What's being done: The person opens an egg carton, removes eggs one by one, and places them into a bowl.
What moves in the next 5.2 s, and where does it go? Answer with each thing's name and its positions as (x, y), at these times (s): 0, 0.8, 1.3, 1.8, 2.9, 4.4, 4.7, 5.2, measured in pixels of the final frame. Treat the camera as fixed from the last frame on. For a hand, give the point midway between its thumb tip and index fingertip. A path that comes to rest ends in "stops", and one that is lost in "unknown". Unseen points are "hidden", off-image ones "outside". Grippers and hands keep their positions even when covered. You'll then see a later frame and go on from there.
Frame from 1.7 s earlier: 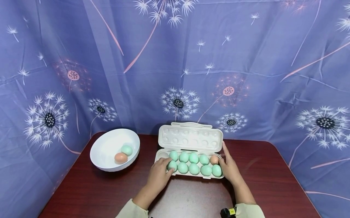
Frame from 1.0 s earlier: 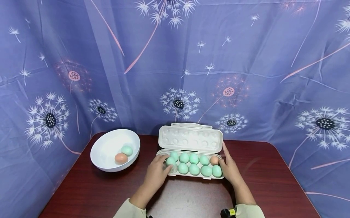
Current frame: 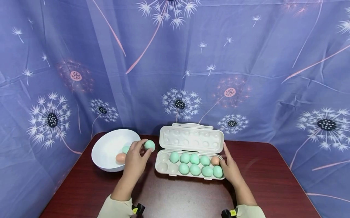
green egg: (149, 145) (130, 141) (127, 147) (129, 151) (130, 153) (130, 154) (129, 155) hidden
left hand: (151, 144) (131, 140) (129, 146) (130, 150) (133, 153) (133, 153) (133, 152) (132, 144)

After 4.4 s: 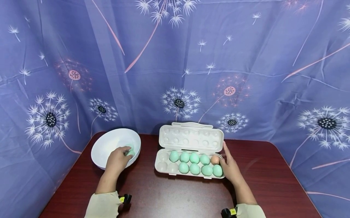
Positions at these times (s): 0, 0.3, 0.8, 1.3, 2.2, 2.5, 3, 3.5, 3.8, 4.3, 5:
green egg: (174, 156) (174, 156) (174, 156) (174, 156) (174, 156) (174, 156) (175, 156) (174, 156) (174, 156) (169, 149) (155, 138)
left hand: (133, 152) (132, 152) (132, 143) (147, 143) (174, 152) (177, 153) (178, 155) (177, 156) (177, 155) (172, 149) (158, 137)

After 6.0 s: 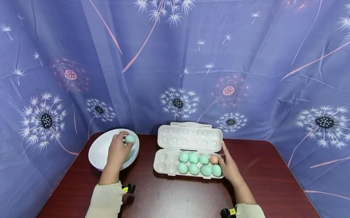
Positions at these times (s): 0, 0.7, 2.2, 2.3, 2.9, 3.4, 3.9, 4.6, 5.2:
green egg: (130, 140) (132, 145) (133, 148) (133, 149) hidden hidden (128, 153) stops
left hand: (132, 139) (134, 145) (135, 148) (135, 147) (139, 140) (151, 142) (167, 150) (187, 166) (187, 168)

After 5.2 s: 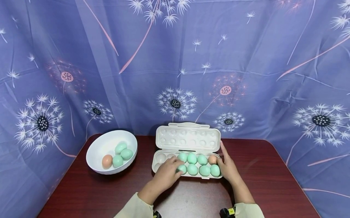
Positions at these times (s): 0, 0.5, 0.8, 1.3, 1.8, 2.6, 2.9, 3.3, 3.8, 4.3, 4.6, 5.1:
green egg: (182, 169) (182, 169) (181, 169) (180, 165) (174, 158) (157, 145) (147, 142) (139, 139) (132, 139) (129, 144) (130, 146) (131, 147)
left hand: (186, 168) (185, 168) (185, 168) (183, 164) (178, 157) (160, 144) (151, 140) (142, 138) (134, 137) (131, 141) (132, 143) (133, 145)

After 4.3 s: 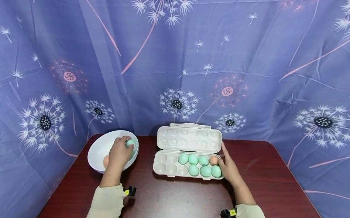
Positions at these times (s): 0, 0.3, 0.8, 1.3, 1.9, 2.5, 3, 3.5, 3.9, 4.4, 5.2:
green egg: (130, 144) (131, 146) (132, 147) (132, 148) (132, 150) (132, 150) (131, 150) stops
left hand: (133, 141) (134, 143) (135, 145) (134, 147) (135, 149) (135, 149) (136, 142) (148, 141) (153, 144) (165, 149) (185, 158)

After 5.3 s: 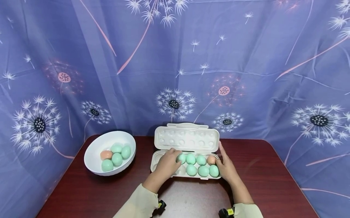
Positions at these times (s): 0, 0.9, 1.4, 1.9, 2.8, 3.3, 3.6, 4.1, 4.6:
green egg: (181, 159) (181, 159) (181, 159) (179, 153) (162, 142) (145, 139) (135, 137) (125, 140) (128, 145)
left hand: (183, 157) (184, 158) (184, 158) (182, 153) (165, 141) (147, 138) (137, 136) (127, 138) (129, 144)

